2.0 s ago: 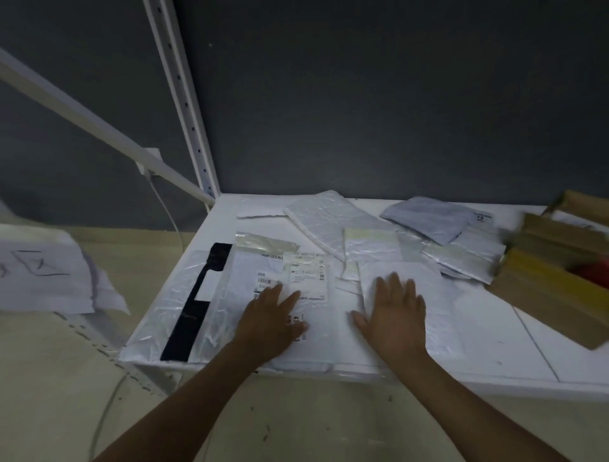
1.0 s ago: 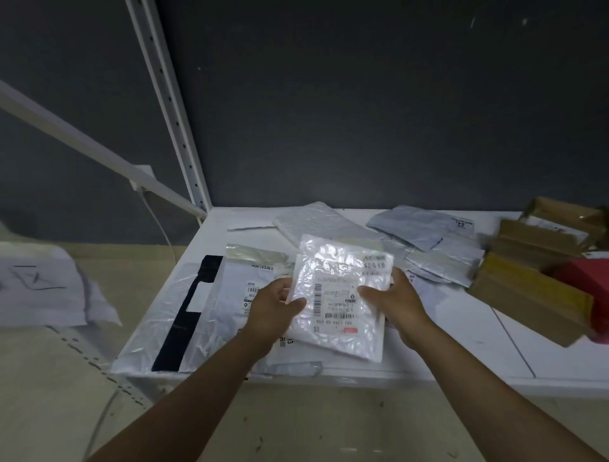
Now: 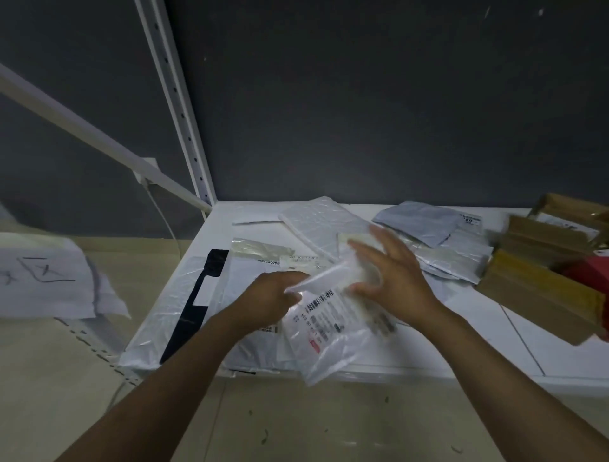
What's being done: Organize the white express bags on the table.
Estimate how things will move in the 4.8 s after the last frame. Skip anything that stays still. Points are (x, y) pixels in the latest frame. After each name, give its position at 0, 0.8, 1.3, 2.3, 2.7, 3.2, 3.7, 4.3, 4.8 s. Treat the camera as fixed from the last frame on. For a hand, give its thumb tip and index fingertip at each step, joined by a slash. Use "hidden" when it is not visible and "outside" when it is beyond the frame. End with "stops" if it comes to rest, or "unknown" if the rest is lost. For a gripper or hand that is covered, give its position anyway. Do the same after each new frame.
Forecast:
white bubble mailer with red-marked label: (333, 319) (340, 312) (351, 316) (314, 324) stops
small yellow and white packet marked 010: (354, 245) (354, 245) (354, 245) (369, 253) (382, 242) (324, 280) (347, 293) (352, 309) (352, 309)
large white bubble mailer: (322, 225) (322, 225) (322, 225) (322, 225) (322, 225) (322, 225) (322, 225) (322, 225) (334, 223)
left hand: (299, 293)/(315, 281) (275, 319)/(276, 289) (294, 314)/(285, 309) (325, 330)/(315, 294) (333, 317)/(318, 287) (296, 270)/(301, 278) (310, 310)/(303, 278) (328, 323)/(318, 290) (324, 324)/(316, 290)
right hand: (346, 286)/(349, 241) (378, 316)/(362, 292) (385, 318)/(370, 299) (384, 296)/(382, 290) (409, 230)/(405, 231) (362, 247)/(384, 216) (375, 292)/(375, 282) (364, 271)/(368, 259) (353, 255)/(352, 257)

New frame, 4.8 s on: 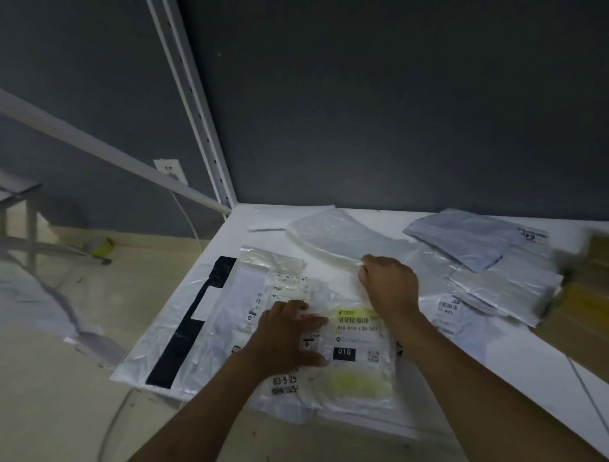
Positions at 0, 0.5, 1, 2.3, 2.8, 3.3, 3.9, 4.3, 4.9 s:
white bubble mailer with red-marked label: (300, 375) (300, 375) (300, 375) (274, 330) (269, 326) (334, 280) (363, 275) (327, 314) (324, 327)
large white bubble mailer: (347, 240) (340, 247) (353, 222) (194, 249) (177, 255) (229, 285) (189, 281) (236, 296) (243, 305)
pale grey-blue plastic mailer: (238, 314) (238, 314) (238, 314) (224, 348) (225, 342) (304, 314) (312, 278) (260, 304) (256, 312)
white mailer with long printed label: (285, 291) (285, 291) hidden (264, 338) (259, 315) (329, 273) (345, 266) (294, 308) (286, 305)
left hand: (329, 359)/(325, 314) (335, 328)/(315, 280) (329, 284)/(323, 269) (151, 287)/(153, 274) (133, 290)/(133, 279) (181, 317)/(184, 310) (159, 325)/(158, 324) (247, 326)/(245, 319) (233, 332)/(218, 309)
right hand: (372, 276)/(371, 278) (405, 251)/(392, 266) (446, 271)/(435, 261) (257, 375)/(270, 334) (257, 363)/(267, 328) (344, 313)/(348, 286) (377, 304)/(371, 297) (313, 356)/(304, 304) (294, 384)/(302, 360)

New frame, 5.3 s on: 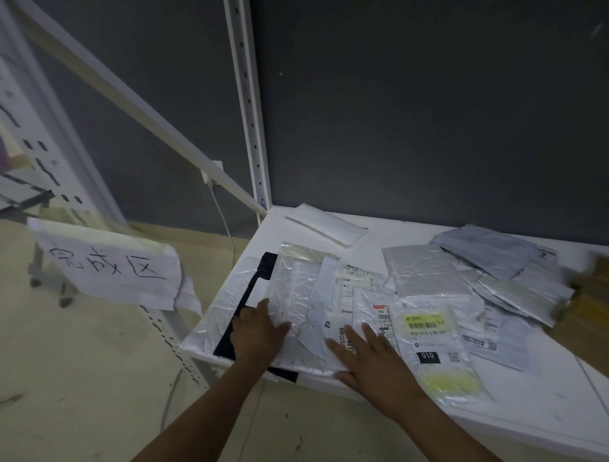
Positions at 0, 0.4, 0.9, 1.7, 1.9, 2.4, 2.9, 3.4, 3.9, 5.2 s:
white bubble mailer with red-marked label: (377, 319) (377, 319) (377, 319) (377, 319) (377, 319) (377, 319) (377, 319) (377, 319) (363, 338) (441, 313)
small yellow and white packet marked 010: (437, 352) (437, 352) (437, 352) (437, 352) (437, 352) (437, 352) (437, 352) (426, 354) (403, 337) (453, 323)
narrow white padded envelope: (326, 225) (326, 225) (326, 225) (329, 221) (336, 221) (421, 242) (433, 292) (359, 320) (316, 303) (383, 324)
left hand: (287, 323)/(263, 300) (285, 304)/(279, 285) (349, 250)/(346, 237) (362, 240)/(349, 228) (351, 239)/(350, 239) (374, 208)/(384, 211) (414, 297)/(409, 289) (345, 307)/(337, 314) (298, 286)/(297, 288) (360, 316)/(359, 325)
right hand: (340, 358)/(341, 350) (333, 353)/(334, 330) (396, 284)/(397, 269) (398, 291)/(401, 272) (398, 293)/(401, 272) (417, 263)/(443, 226) (434, 284)/(433, 283) (418, 401)/(405, 337) (358, 377)/(368, 320) (440, 323)/(441, 291)

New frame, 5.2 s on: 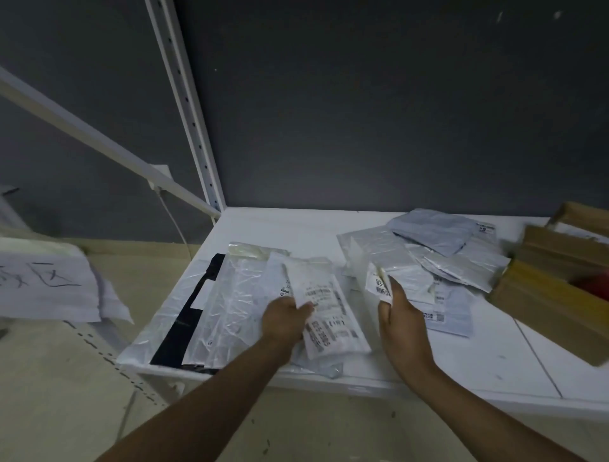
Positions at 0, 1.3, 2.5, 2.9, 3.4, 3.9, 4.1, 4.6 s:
white bubble mailer with red-marked label: (371, 286) (357, 335) stops
small yellow and white packet marked 010: (379, 293) (408, 350) (408, 350) (408, 350) (389, 319) (419, 298) (439, 286) (400, 326)
narrow white padded envelope: (325, 308) (293, 325) stops
white bubble mailer marked 3002: (379, 248) (376, 250) (395, 292) (405, 309) (315, 275) (330, 284) (372, 310) (364, 312)
left hand: (310, 305)/(309, 314) (350, 296)/(338, 272) (362, 264)/(360, 250) (378, 277)/(360, 243) (291, 273)/(291, 268) (305, 283)/(301, 276) (356, 304)/(338, 286) (361, 305)/(333, 276)
right hand: (384, 301)/(383, 270) (395, 284)/(388, 267) (445, 251)/(468, 217) (437, 289)/(440, 298) (350, 347)/(358, 305) (428, 309)/(420, 306) (450, 307)/(439, 295) (412, 377)/(394, 356)

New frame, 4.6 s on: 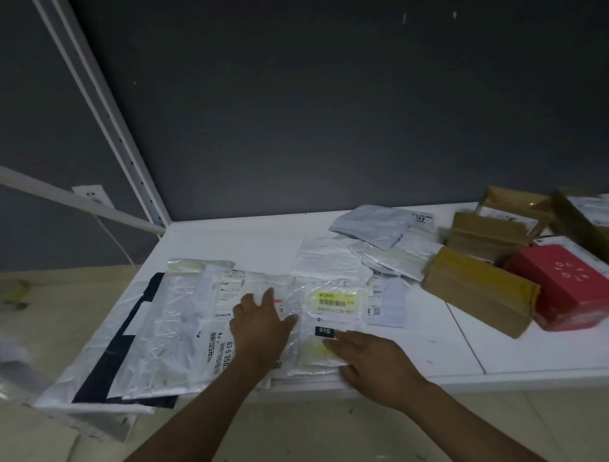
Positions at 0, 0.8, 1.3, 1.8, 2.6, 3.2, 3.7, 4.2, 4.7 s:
small yellow and white packet marked 010: (333, 326) (331, 323) (331, 323) (331, 323) (321, 322) (298, 304) (338, 301) (349, 329) (348, 340)
white mailer with small yellow sticker: (328, 259) (333, 244) (331, 239) (362, 255) (374, 293) (367, 313) (373, 301) (306, 331) (306, 331)
white Deegeo mailer: hidden hidden (343, 253) (343, 253) (343, 253) (343, 253) (343, 253) (343, 253) (355, 250)
left hand: (296, 310)/(268, 283) (330, 267)/(324, 246) (310, 234)/(306, 240) (327, 244)/(319, 227) (316, 291)/(301, 266) (283, 304)/(276, 289) (321, 300)/(315, 292) (301, 335)/(278, 306) (325, 275)/(315, 256)
right hand: (344, 375)/(331, 356) (370, 293)/(373, 280) (365, 304)/(349, 298) (376, 263)/(375, 257) (393, 286)/(395, 295) (384, 315)/(385, 318) (364, 288)/(367, 288) (358, 330)/(354, 313) (347, 314)/(348, 288)

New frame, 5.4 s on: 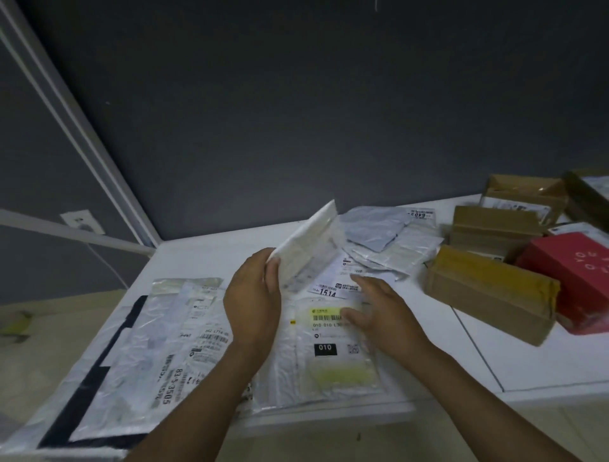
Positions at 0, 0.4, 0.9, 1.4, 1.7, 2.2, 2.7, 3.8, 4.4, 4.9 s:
white bubble mailer with red-marked label: (243, 383) (243, 383) (243, 383) (243, 383) (243, 383) (245, 353) (283, 303) (259, 330) stops
white mailer with small yellow sticker: (288, 348) (288, 348) (288, 348) (288, 348) (288, 348) (288, 348) (300, 314) (297, 340) stops
white Deegeo mailer: (309, 248) (322, 274) (309, 319) (231, 279) (151, 303) (129, 318) (206, 350) (222, 330) stops
left hand: (270, 255)/(277, 253) (266, 258)/(266, 243) (271, 297)/(277, 267) (191, 279)/(179, 269) (156, 300)/(153, 284) (119, 313)/(119, 300) (197, 335)/(193, 317) (229, 358)/(231, 326) (348, 268)/(335, 249) (393, 246)/(372, 233)
right hand: (340, 308)/(349, 270) (372, 273)/(393, 242) (352, 285)/(375, 252) (314, 276)/(315, 275) (235, 342)/(256, 324) (251, 399)/(265, 349) (294, 341)/(292, 319) (243, 401)/(270, 363) (398, 283)/(393, 260) (447, 274)/(438, 271)

